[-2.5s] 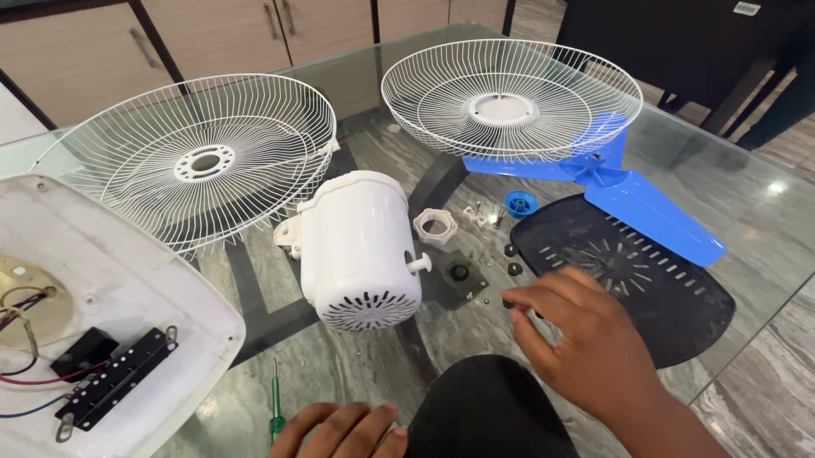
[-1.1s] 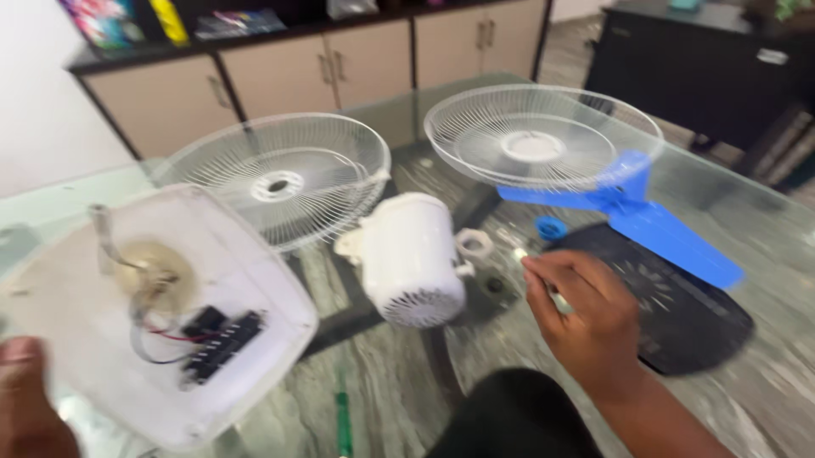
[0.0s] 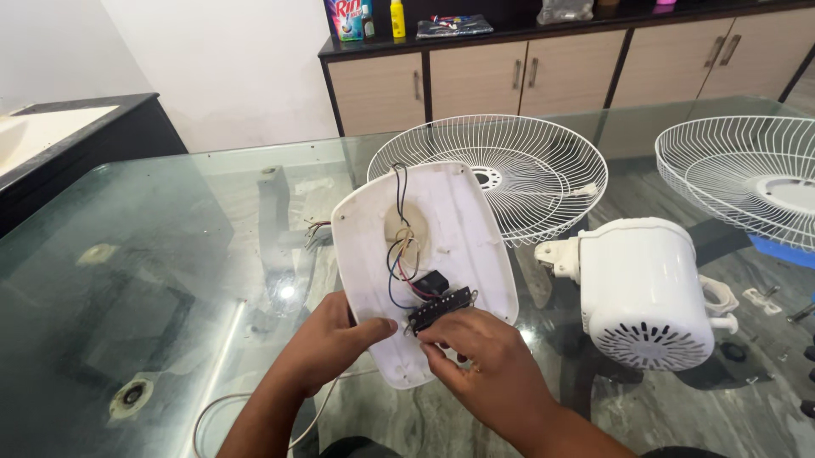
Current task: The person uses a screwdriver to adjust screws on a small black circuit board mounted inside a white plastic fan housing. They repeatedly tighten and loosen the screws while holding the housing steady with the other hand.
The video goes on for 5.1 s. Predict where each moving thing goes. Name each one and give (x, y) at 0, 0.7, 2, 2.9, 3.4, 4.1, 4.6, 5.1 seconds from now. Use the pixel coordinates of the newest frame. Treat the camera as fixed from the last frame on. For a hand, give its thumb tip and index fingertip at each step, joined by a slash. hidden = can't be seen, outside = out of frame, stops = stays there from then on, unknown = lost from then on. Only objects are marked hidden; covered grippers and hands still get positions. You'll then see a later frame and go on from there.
white plastic fan base housing: (423, 265) (434, 265) (435, 265) (427, 266) (419, 261) (376, 268) (373, 268) (399, 276)
small metal screw: (415, 335) (413, 333) (416, 338) (415, 340) (409, 335) (403, 331) (398, 332) (409, 336)
small metal screw: hidden hidden hidden hidden hidden hidden (761, 374) (654, 347)
left hand: (390, 327)/(399, 322) (393, 342)/(402, 321) (395, 342)/(406, 328) (398, 338)/(406, 325) (395, 338)/(402, 322) (385, 335)/(386, 314) (382, 335)/(381, 309) (383, 347)/(394, 318)
right hand: (429, 356)/(427, 340) (426, 348)/(423, 335) (423, 350)/(429, 336) (420, 350)/(428, 336) (418, 351)/(426, 337) (743, 369)/(749, 362) (777, 379)/(773, 361) (681, 307)/(693, 292)

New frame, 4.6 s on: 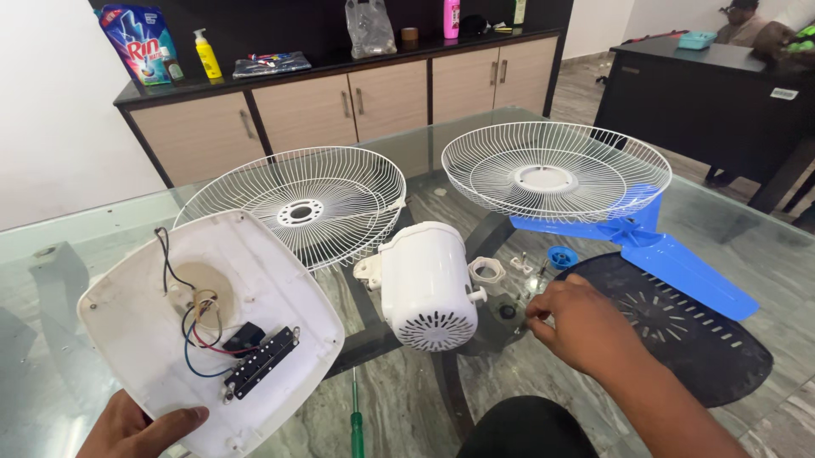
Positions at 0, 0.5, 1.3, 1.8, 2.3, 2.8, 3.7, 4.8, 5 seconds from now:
white plastic fan base housing: (213, 328) (225, 334) (216, 333) (226, 335) (225, 336) (219, 336) (227, 335) stops
small metal screw: (525, 323) (446, 330) (287, 343) (289, 343) (284, 346) hidden hidden hidden hidden
left hand: (203, 407)/(204, 376) (194, 424)/(209, 384) stops
right hand: (533, 324)/(530, 311) (415, 299)/(419, 285) (297, 353)/(297, 342) (297, 352)/(297, 338) (291, 353)/(292, 344) (292, 355)/(295, 344) (298, 352)/(302, 343) (298, 345)/(308, 341) (301, 344)/(308, 338)

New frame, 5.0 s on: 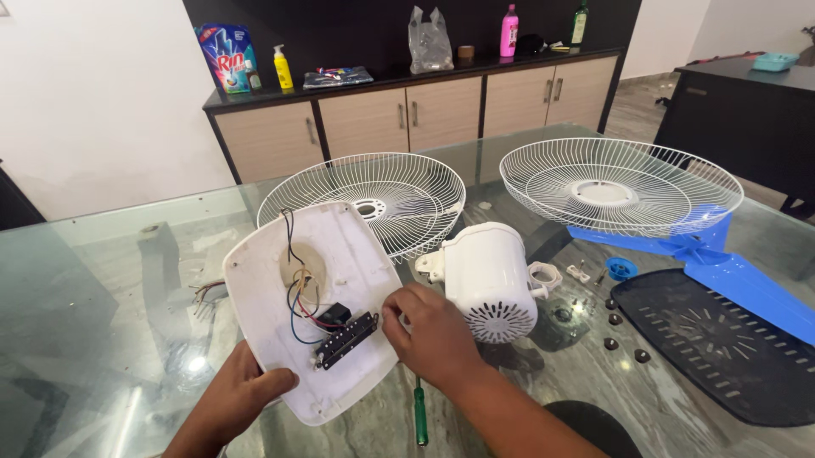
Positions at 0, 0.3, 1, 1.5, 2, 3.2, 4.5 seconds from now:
white plastic fan base housing: (315, 308) (314, 307) (310, 307) (302, 303) (296, 304) (317, 300) (320, 303)
green screwdriver: (419, 407) (419, 407) (419, 407) (419, 407) (419, 407) (434, 385) (359, 389)
right hand: (385, 316)/(390, 312) (381, 323)/(385, 317) (377, 324)/(383, 317) (384, 313)/(386, 298) (377, 328)/(377, 305) (436, 404)/(441, 378) (360, 401)/(365, 381)

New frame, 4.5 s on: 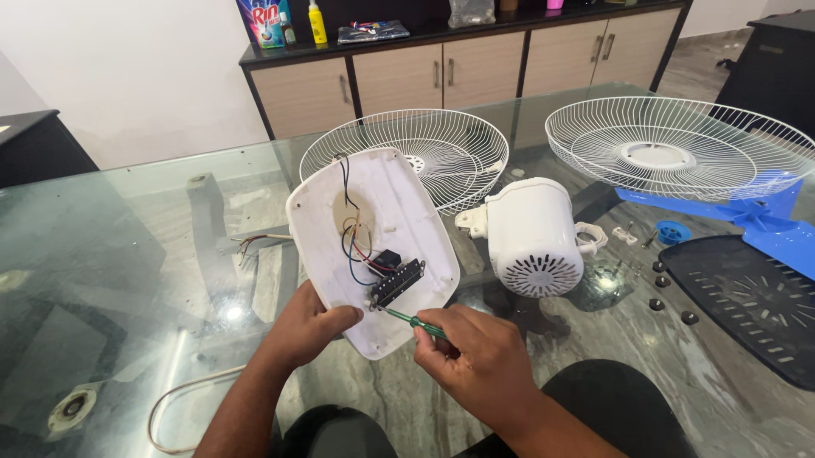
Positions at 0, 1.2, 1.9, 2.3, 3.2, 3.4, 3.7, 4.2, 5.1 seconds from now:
green screwdriver: (418, 324) (413, 326) (410, 324) (411, 324) (419, 322) (430, 294) (433, 287) (443, 304) (601, 235)
right hand: (418, 336)/(423, 317) (412, 338)/(414, 317) (404, 335)/(411, 314) (402, 330)/(412, 317) (414, 329)/(411, 308) (427, 315)/(419, 291) (429, 313)/(425, 292) (431, 307)/(431, 281) (586, 230)/(589, 220)

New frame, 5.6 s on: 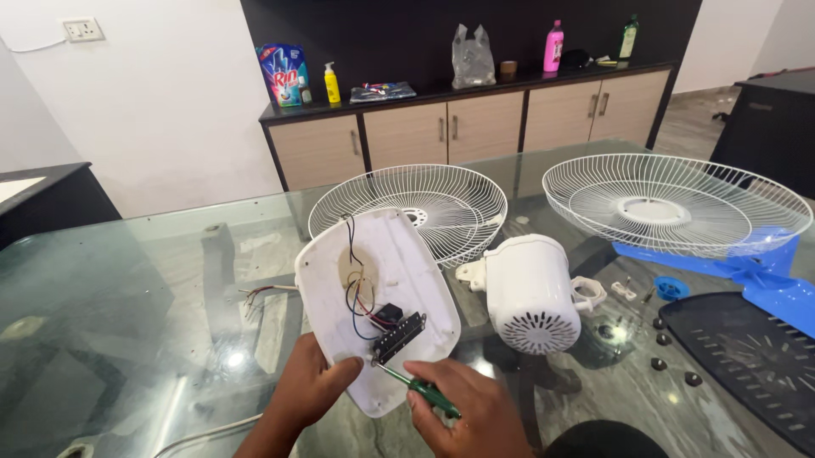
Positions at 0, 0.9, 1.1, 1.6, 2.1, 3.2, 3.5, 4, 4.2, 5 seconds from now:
right hand: (416, 396)/(413, 368) (419, 402)/(414, 380) (419, 404)/(414, 380) (415, 403)/(411, 382) (413, 402)/(409, 379) (408, 380)/(417, 367) (412, 385)/(422, 373) (409, 390)/(424, 367) (412, 386)/(429, 374) (415, 388)/(422, 371)

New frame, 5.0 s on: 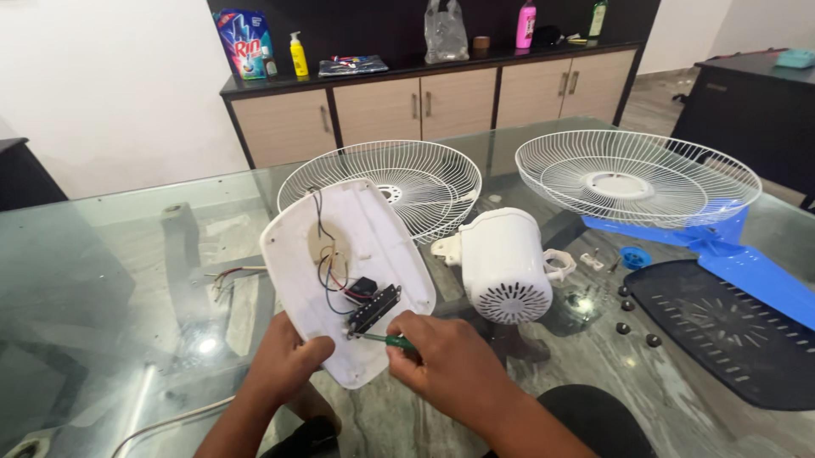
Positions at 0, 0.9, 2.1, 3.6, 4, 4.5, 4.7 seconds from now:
green screwdriver: (391, 341) (395, 344) (393, 347) (491, 277) (480, 287) (633, 358) (613, 359)
right hand: (388, 352)/(395, 335) (383, 346)/(395, 338) (378, 351)/(389, 344) (476, 290)/(476, 259) (463, 285)/(467, 265) (612, 355)/(606, 345) (599, 365)/(593, 352)

